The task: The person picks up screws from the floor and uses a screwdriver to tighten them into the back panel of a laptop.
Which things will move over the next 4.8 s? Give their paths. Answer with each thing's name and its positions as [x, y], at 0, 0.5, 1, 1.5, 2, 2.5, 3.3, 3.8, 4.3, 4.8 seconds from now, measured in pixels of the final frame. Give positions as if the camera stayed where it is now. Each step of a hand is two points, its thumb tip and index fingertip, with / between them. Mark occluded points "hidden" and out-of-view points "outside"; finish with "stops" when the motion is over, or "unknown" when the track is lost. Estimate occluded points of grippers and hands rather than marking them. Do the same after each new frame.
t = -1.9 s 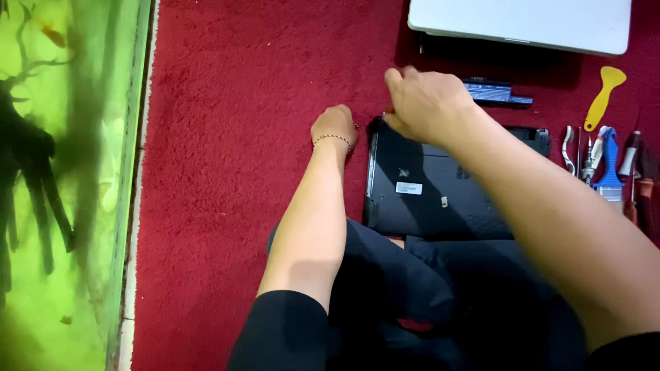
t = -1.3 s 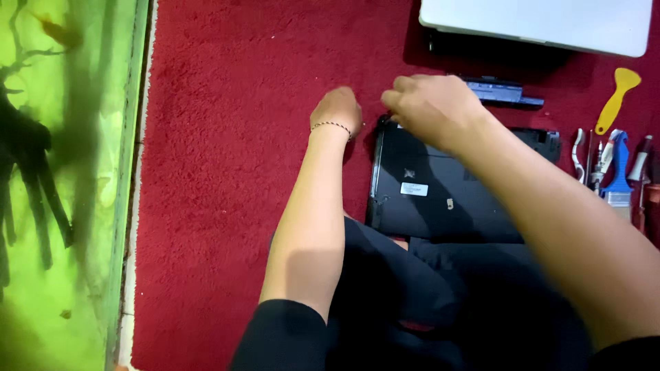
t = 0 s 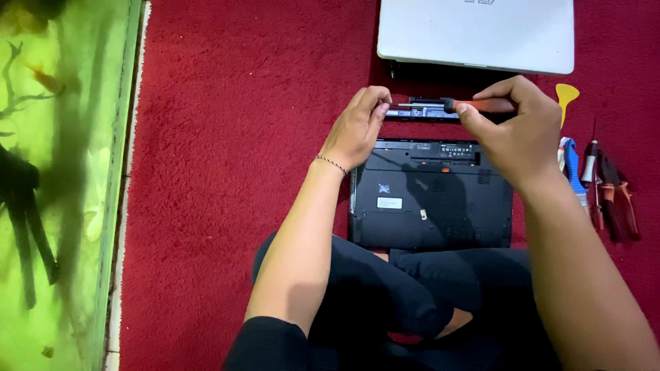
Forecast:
orange-handled screwdriver: [462, 105] [461, 107] [400, 138] [377, 141] [359, 129] [363, 126] [359, 134] [369, 129] [362, 141] hidden
tiny screw: [393, 104] [392, 106] [363, 142] hidden hidden hidden hidden hidden hidden hidden
left hand: [383, 106]/[389, 103] [383, 107]/[389, 106] [352, 152]/[355, 153] [342, 152]/[345, 150] [360, 139]/[368, 137] [369, 144]/[363, 145] [370, 149]/[373, 149] [372, 147]/[368, 150] [362, 148]/[373, 140] [317, 143]/[317, 144]
right hand: [459, 104]/[477, 99] [456, 108]/[474, 101] [398, 143]/[401, 129] [380, 147]/[383, 139] [358, 136]/[374, 127] [363, 130]/[371, 119] [349, 127]/[388, 137] [361, 135]/[367, 108] [378, 140]/[375, 134] [365, 132]/[370, 134]

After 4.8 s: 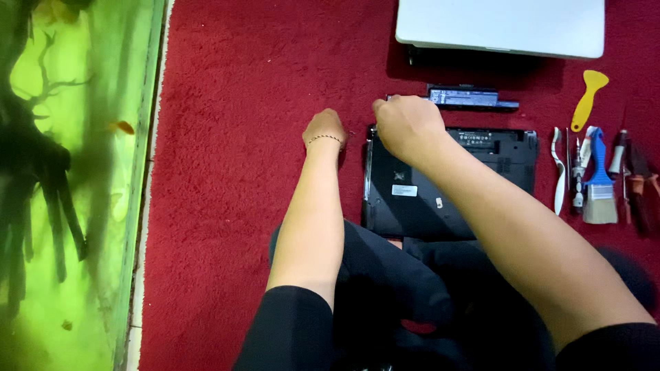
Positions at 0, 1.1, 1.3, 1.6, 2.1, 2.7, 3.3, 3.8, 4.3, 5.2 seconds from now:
orange-handled screwdriver: hidden [496, 124] [494, 128] [495, 131] [497, 130] [492, 134] [480, 134] [460, 137] [437, 132] [443, 130]
left hand: [334, 127]/[333, 130] [407, 120]/[406, 130] [425, 124]/[425, 133] [431, 133]/[434, 133] [431, 131]/[433, 132] [428, 138]/[430, 138] [413, 147]/[417, 138] [410, 155]/[414, 145] [433, 143]/[436, 118] [440, 140]/[444, 136]
right hand: [382, 115]/[387, 117] [509, 128]/[516, 119] [505, 127]/[515, 121] [506, 130]/[517, 123] [509, 129]/[520, 123] [502, 135]/[513, 125] [479, 137]/[486, 132] [464, 142]/[469, 137] [448, 134]/[456, 128] [454, 118]/[469, 123]

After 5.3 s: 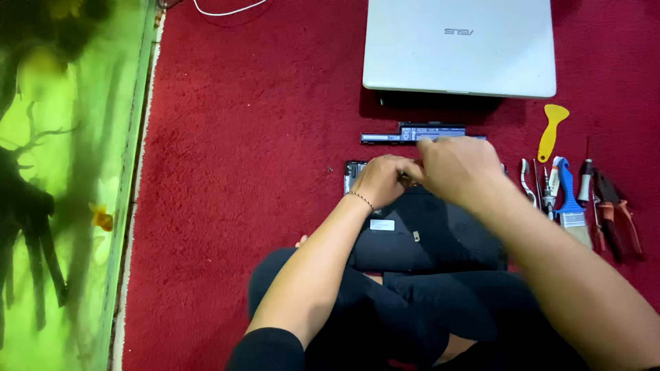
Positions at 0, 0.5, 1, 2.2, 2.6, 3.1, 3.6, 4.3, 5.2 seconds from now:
left hand: [412, 181]/[419, 180] [411, 176]/[413, 173] [410, 179]/[412, 182] [411, 179]/[413, 175] [404, 183]/[408, 178] [389, 176]/[396, 155] [323, 169]/[331, 165] [324, 167]/[326, 167] [367, 167]/[367, 168]
right hand: [412, 163]/[431, 159] [413, 167]/[426, 162] [405, 163]/[423, 155] [414, 167]/[428, 162] [411, 166]/[436, 169] [409, 166]/[425, 163] [407, 177]/[415, 157] [401, 169]/[421, 154] [405, 171]/[418, 157]

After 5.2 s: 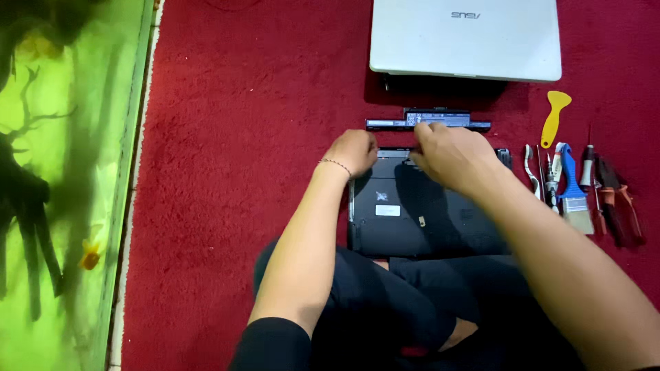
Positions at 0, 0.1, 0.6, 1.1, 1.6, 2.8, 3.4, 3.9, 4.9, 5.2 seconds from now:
orange-handled screwdriver: [415, 151] hidden hidden hidden hidden [484, 178] [500, 177] [557, 167] [523, 157] [534, 156]
left hand: [374, 153]/[373, 155] [377, 155]/[375, 156] [375, 178]/[373, 179] [400, 196]/[394, 189] [403, 196]/[393, 195] [428, 174]/[427, 162] [437, 179]/[436, 158] [401, 183]/[402, 160] [397, 184]/[400, 162] [367, 142]/[367, 124]
right hand: [414, 155]/[427, 141] [411, 145]/[434, 144] [410, 149]/[429, 144] [408, 155]/[422, 141] [410, 152]/[419, 143] [490, 179]/[498, 174] [506, 181]/[519, 173] [546, 169]/[562, 170] [513, 163]/[539, 156] [524, 159]/[546, 153]

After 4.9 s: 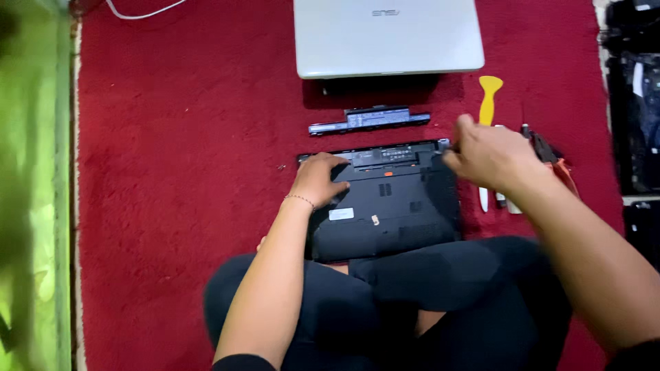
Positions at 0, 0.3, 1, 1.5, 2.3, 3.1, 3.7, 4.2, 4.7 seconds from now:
left hand: [346, 186]/[347, 163] [307, 149]/[306, 131] [272, 173]/[270, 167] [279, 169]/[271, 165] [302, 157]/[301, 162] [308, 156]/[309, 161] [310, 160]/[312, 168] [315, 169]/[314, 170] [313, 169]/[314, 170]
right hand: [445, 155]/[469, 145] [454, 150]/[474, 142] [451, 136]/[481, 143] [448, 142]/[479, 147] [449, 145]/[477, 141] [449, 138]/[477, 144] [448, 147]/[466, 140] [443, 141]/[471, 142] [449, 138]/[476, 137]

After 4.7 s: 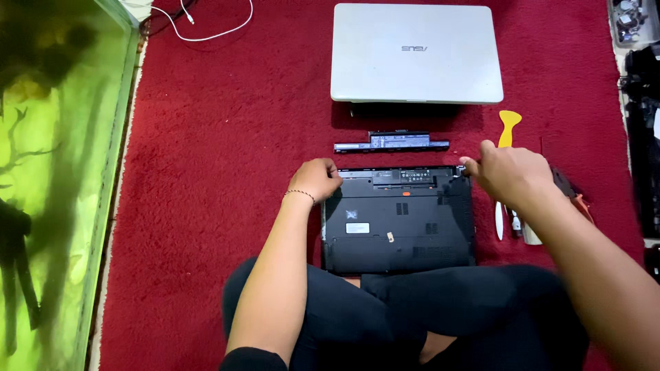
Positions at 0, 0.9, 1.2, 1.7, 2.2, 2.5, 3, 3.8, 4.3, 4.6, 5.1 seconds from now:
orange-handled screwdriver: [474, 165] [479, 171] [477, 174] [477, 173] [479, 174] [477, 174] [480, 177] [446, 188] [445, 188] [443, 189] [509, 174]
tiny screw: hidden hidden hidden hidden hidden hidden hidden [388, 179] [390, 182] [390, 184] [469, 172]
left hand: [335, 181]/[335, 182] [338, 181]/[338, 185] [338, 181]/[338, 186] [338, 182]/[339, 186] [337, 182]/[339, 184] [337, 182]/[340, 186] [350, 180]/[352, 182] [383, 183]/[386, 179] [386, 185]/[388, 181] [386, 186]/[390, 183] [364, 199]/[360, 164]
right hand: [465, 160]/[492, 162] [465, 173]/[491, 165] [465, 171]/[487, 167] [468, 172]/[488, 176] [462, 173]/[487, 169] [462, 172]/[487, 172] [468, 182]/[487, 176] [451, 190]/[465, 183] [450, 190]/[463, 183] [447, 192]/[461, 184] [506, 177]/[520, 173]

